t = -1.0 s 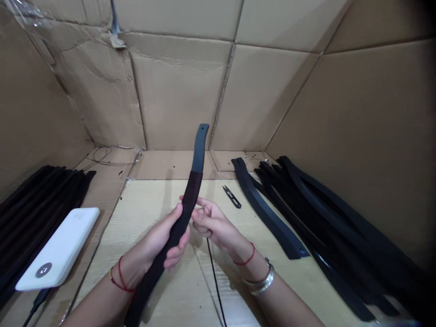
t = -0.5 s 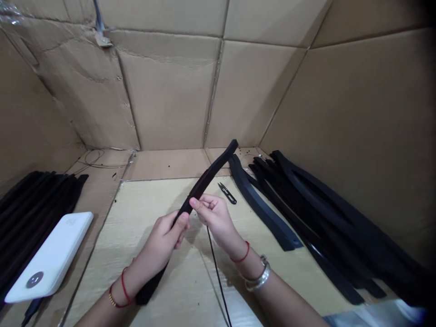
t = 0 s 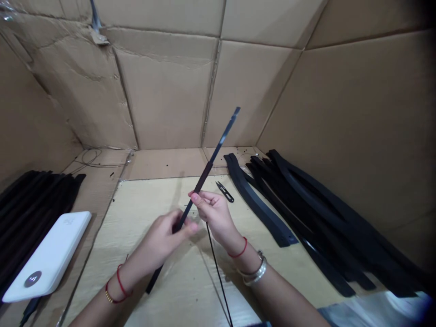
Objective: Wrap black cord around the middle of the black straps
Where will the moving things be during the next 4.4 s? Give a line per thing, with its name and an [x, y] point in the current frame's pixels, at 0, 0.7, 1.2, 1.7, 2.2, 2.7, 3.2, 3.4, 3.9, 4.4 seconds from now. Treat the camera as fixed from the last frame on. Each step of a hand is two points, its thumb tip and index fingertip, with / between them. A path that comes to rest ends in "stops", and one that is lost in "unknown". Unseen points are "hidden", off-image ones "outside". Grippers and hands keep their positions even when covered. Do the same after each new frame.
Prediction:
left hand: [192, 219]/[185, 229] [193, 221]/[179, 237] [189, 218]/[181, 240] [184, 222]/[177, 251] [186, 213]/[185, 224] [179, 207]/[188, 240] [184, 215]/[184, 230] [189, 213]/[186, 225] [186, 212]/[180, 227] [181, 205]/[182, 226]
right hand: [190, 195]/[191, 204] [192, 196]/[191, 204] [190, 200]/[186, 206] [192, 204]/[179, 207] [192, 196]/[191, 205] [191, 201]/[183, 205] [190, 199]/[191, 211] [187, 197]/[188, 209] [184, 202]/[186, 212] [182, 209]/[179, 215]

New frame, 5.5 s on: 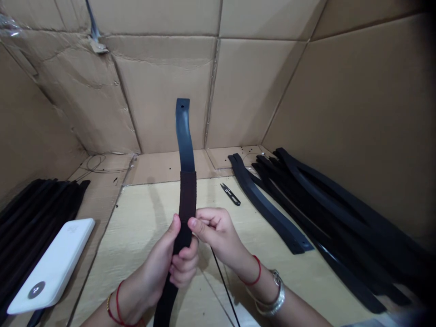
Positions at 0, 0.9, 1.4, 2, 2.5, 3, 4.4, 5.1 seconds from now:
curved black strap with cord wrapping: [186, 218] [180, 216] [181, 214] [182, 213] [185, 215] [177, 212] [196, 203] [202, 208]
black cord: [224, 283] [219, 278] [219, 279] [217, 273] [219, 275] [212, 277] [225, 278] [226, 285]
left hand: [179, 212]/[181, 254] [174, 209]/[173, 247] [179, 211]/[179, 246] [181, 208]/[182, 244] [184, 211]/[186, 247] [173, 209]/[172, 247] [195, 230]/[187, 237] [193, 233]/[184, 240]
right hand: [185, 216]/[197, 237] [182, 217]/[182, 226] [188, 211]/[196, 226] [185, 210]/[188, 217] [190, 209]/[194, 214] [182, 216]/[178, 220] [191, 202]/[203, 219] [189, 212]/[193, 223]

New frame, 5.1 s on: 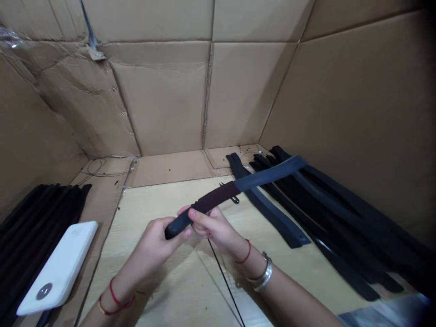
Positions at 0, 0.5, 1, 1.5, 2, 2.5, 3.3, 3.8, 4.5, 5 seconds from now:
curved black strap with cord wrapping: [201, 206] [200, 203] [194, 201] [190, 197] [188, 209] [189, 207] [187, 208] [185, 208] [185, 210] [182, 211]
black cord: [224, 277] [226, 279] [225, 280] [224, 278] [224, 281] [227, 282] [225, 285] [228, 286] [223, 282] [222, 286]
left hand: [193, 231]/[185, 238] [193, 229]/[184, 234] [192, 223]/[182, 231] [185, 216]/[182, 224] [173, 209]/[178, 245] [185, 213]/[194, 235] [167, 207]/[176, 247] [174, 207]/[183, 227] [177, 211]/[198, 253] [175, 209]/[187, 245]
right hand: [188, 211]/[192, 221] [189, 208]/[188, 214] [183, 207]/[195, 218] [184, 205]/[195, 220] [179, 213]/[189, 224] [180, 211]/[186, 222] [174, 229]/[181, 226] [176, 225]/[182, 218] [180, 219]/[191, 234] [184, 213]/[193, 231]

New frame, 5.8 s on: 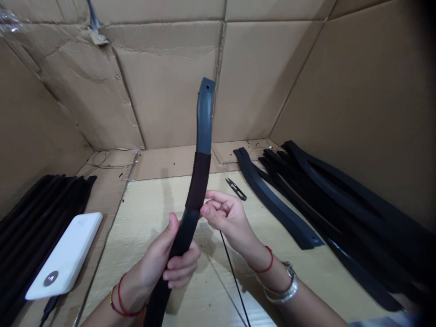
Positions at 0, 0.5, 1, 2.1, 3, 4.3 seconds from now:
curved black strap with cord wrapping: [192, 211] [191, 211] [199, 195] [196, 195] [200, 204] [197, 202]
black cord: [233, 272] [234, 273] [238, 277] [238, 281] [234, 278] [229, 273]
left hand: [176, 210]/[172, 264] [191, 233]/[193, 248] [191, 213]/[191, 218] [183, 207]/[182, 222] [188, 213]/[196, 247] [192, 213]/[196, 232]
right hand: [197, 203]/[195, 204] [195, 209]/[187, 210] [201, 194]/[206, 210] [201, 196]/[214, 217] [198, 205]/[199, 214] [194, 202]/[196, 211]

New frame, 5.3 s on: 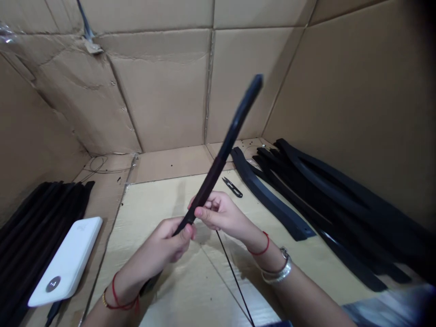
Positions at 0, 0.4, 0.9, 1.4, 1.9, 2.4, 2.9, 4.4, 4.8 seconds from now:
curved black strap with cord wrapping: [198, 204] [201, 195] [193, 198] [195, 196] [192, 202] [183, 207] [168, 197] [175, 203] [174, 202]
black cord: [234, 274] [237, 276] [231, 271] [238, 270] [233, 271] [232, 280] [226, 279] [216, 287] [224, 277]
left hand: [197, 221]/[192, 238] [197, 216]/[190, 225] [189, 210]/[174, 230] [187, 210]/[176, 230] [189, 213]/[182, 239] [188, 206]/[190, 231] [172, 196]/[174, 212] [184, 201]/[182, 224] [180, 197]/[179, 208]
right hand: [192, 209]/[190, 208] [194, 194]/[198, 202] [191, 204]/[192, 204] [194, 202]/[194, 205] [193, 208]/[190, 211] [178, 216]/[186, 225] [176, 217]/[183, 216] [169, 228]/[175, 224] [182, 208]/[181, 208]

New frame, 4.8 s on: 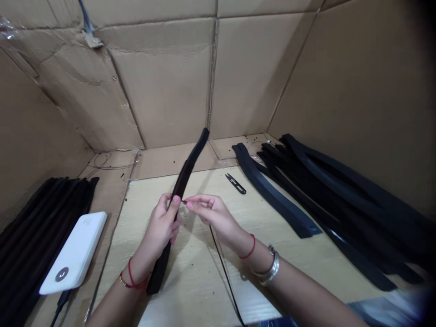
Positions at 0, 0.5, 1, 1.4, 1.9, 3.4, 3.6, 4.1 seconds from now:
curved black strap with cord wrapping: [176, 198] [183, 206] [189, 199] [186, 201] [190, 197] [198, 194] [196, 193] [196, 197]
black cord: [225, 272] [223, 276] [228, 273] [224, 272] [228, 268] [228, 271] [232, 282] [232, 281]
left hand: [181, 194]/[181, 205] [175, 198]/[179, 237] [191, 200]/[192, 213] [182, 198]/[190, 219] [187, 202]/[190, 217] [188, 206]/[199, 227] [191, 207]/[189, 222] [183, 202]/[181, 220]
right hand: [183, 205]/[183, 204] [187, 209]/[180, 213] [186, 204]/[181, 206] [187, 206]/[187, 215] [191, 197]/[192, 211] [196, 197]/[203, 216] [192, 198]/[198, 215] [187, 206]/[187, 217]

